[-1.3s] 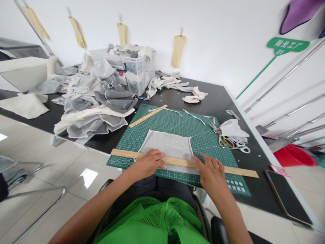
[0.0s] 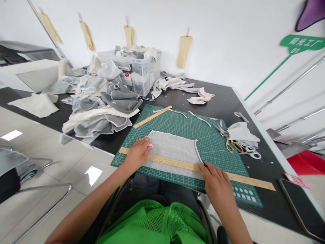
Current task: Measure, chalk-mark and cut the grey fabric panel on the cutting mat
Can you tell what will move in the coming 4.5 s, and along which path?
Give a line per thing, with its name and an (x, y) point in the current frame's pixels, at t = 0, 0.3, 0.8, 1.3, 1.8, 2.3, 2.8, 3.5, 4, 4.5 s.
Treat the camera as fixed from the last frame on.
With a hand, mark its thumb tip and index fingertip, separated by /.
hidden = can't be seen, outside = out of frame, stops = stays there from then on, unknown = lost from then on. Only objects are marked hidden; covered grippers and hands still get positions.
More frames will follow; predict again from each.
long wooden ruler: (192, 167) (191, 165) (201, 165) stops
short wooden ruler: (153, 117) (153, 117) (153, 117) (156, 113) (154, 116) (155, 117) (157, 119) (162, 118) (149, 117) (168, 132)
pink tailor's chalk: (150, 146) (149, 142) (149, 143) (158, 116) (157, 119) (159, 118) (158, 119) (165, 117) (152, 115) (170, 128)
left hand: (151, 146)/(152, 147) (149, 143)/(150, 141) (149, 143)/(150, 142) (158, 114)/(157, 119) (156, 118)/(155, 119) (159, 119)/(156, 118) (158, 121)/(156, 119) (160, 121)/(166, 118) (153, 117)/(154, 117) (171, 128)/(171, 131)
right hand: (209, 176)/(199, 164) (197, 172)/(197, 161) (183, 137)/(178, 137) (183, 137)/(180, 137) (181, 136)/(180, 137) (181, 137)/(179, 138) (181, 138)/(179, 138) (180, 138)/(180, 138) (180, 140)/(180, 138) (189, 139)/(187, 135)

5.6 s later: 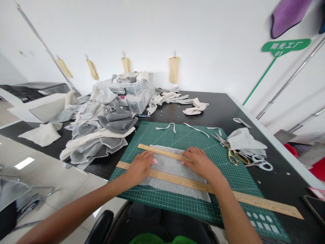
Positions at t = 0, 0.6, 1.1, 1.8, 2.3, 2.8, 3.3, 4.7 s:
short wooden ruler: (166, 153) (167, 152) (173, 153) (177, 155) (178, 155) (173, 154) stops
pink tailor's chalk: (154, 161) (149, 158) (149, 158) (149, 158) (153, 159) (175, 165) (175, 165) (175, 171)
left hand: (152, 163)/(155, 163) (146, 159)/(149, 159) (146, 159)/(150, 159) (146, 159)/(150, 158) (150, 159)/(154, 159) (171, 165)/(175, 166) (171, 166)/(174, 166) (164, 172)/(174, 172)
right hand: (185, 163)/(184, 158) (194, 159)/(188, 157) (202, 160)/(195, 158) (191, 156)/(188, 158) (181, 156)/(181, 157) (200, 153)/(197, 153) stops

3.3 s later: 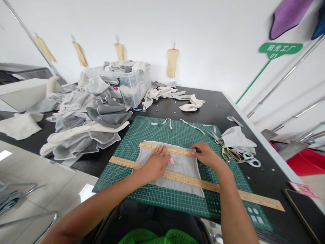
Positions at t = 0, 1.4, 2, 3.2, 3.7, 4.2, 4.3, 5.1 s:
pink tailor's chalk: (171, 161) (171, 167) (171, 174) (182, 148) (178, 146) (196, 138) (195, 137) (199, 141)
left hand: (166, 162)/(169, 163) (160, 169)/(169, 169) (160, 173)/(169, 175) (181, 147)/(177, 152) (175, 147)/(175, 149) (179, 153)/(181, 153) (179, 153)/(181, 154) (181, 153)/(182, 156)
right hand: (194, 152)/(192, 150) (194, 152)/(192, 152) (194, 153)/(192, 152) (193, 151)/(191, 149) (175, 148)/(176, 144) (192, 138)/(194, 138) (192, 137)/(194, 137) (191, 138)/(198, 145)

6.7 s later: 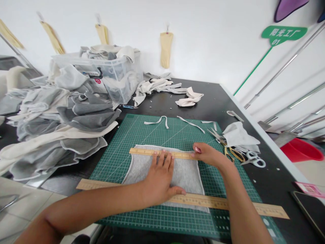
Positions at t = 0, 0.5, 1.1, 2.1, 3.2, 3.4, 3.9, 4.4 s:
right hand: (193, 155)/(199, 152) (195, 157)/(202, 155) (197, 158)/(203, 155) (197, 158)/(202, 156) (196, 158)/(202, 156) (196, 158)/(202, 156) (196, 158)/(202, 156) (188, 151)/(196, 155)

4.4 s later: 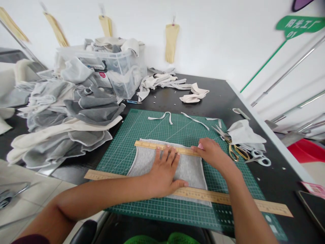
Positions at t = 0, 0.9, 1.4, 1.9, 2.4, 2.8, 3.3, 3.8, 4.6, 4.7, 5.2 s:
pink tailor's chalk: (201, 146) (186, 151) (200, 159) (206, 160) (186, 155) (182, 153) (181, 153) (181, 154) (181, 163) (179, 169) (179, 168)
left hand: (188, 185)/(180, 155) (191, 215)/(197, 179) (192, 215)/(200, 182) (192, 216)/(196, 180) (191, 208)/(198, 179) (193, 219)/(198, 177) (195, 221)/(189, 167) (192, 206)/(192, 173) (177, 196)/(176, 190) (176, 196)/(175, 191) (175, 198)/(175, 195)
right hand: (192, 147)/(200, 151) (182, 152)/(186, 153) (195, 167)/(199, 164) (205, 175)/(205, 163) (180, 156)/(184, 158) (185, 153)/(181, 155) (185, 152)/(180, 155) (184, 154)/(177, 155) (177, 164)/(180, 169) (174, 170)/(181, 174) (178, 173)/(180, 175)

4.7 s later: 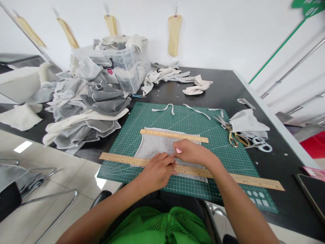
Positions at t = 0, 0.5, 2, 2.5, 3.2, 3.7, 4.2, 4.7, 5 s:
pink tailor's chalk: (179, 150) (179, 151) (181, 147) (204, 130) (204, 133) stops
left hand: (176, 172)/(176, 169) (175, 173)/(175, 172) (178, 150)/(172, 153) (184, 143)/(184, 138) (184, 147)/(181, 142) (184, 146)/(181, 143) (184, 147)/(180, 138) (184, 151)/(179, 137) (184, 150)/(179, 140)
right hand: (175, 152)/(180, 155) (178, 154)/(180, 156) (176, 152)/(177, 152) (197, 130)/(205, 133) (199, 135)/(203, 137) (201, 138)/(204, 138) stops

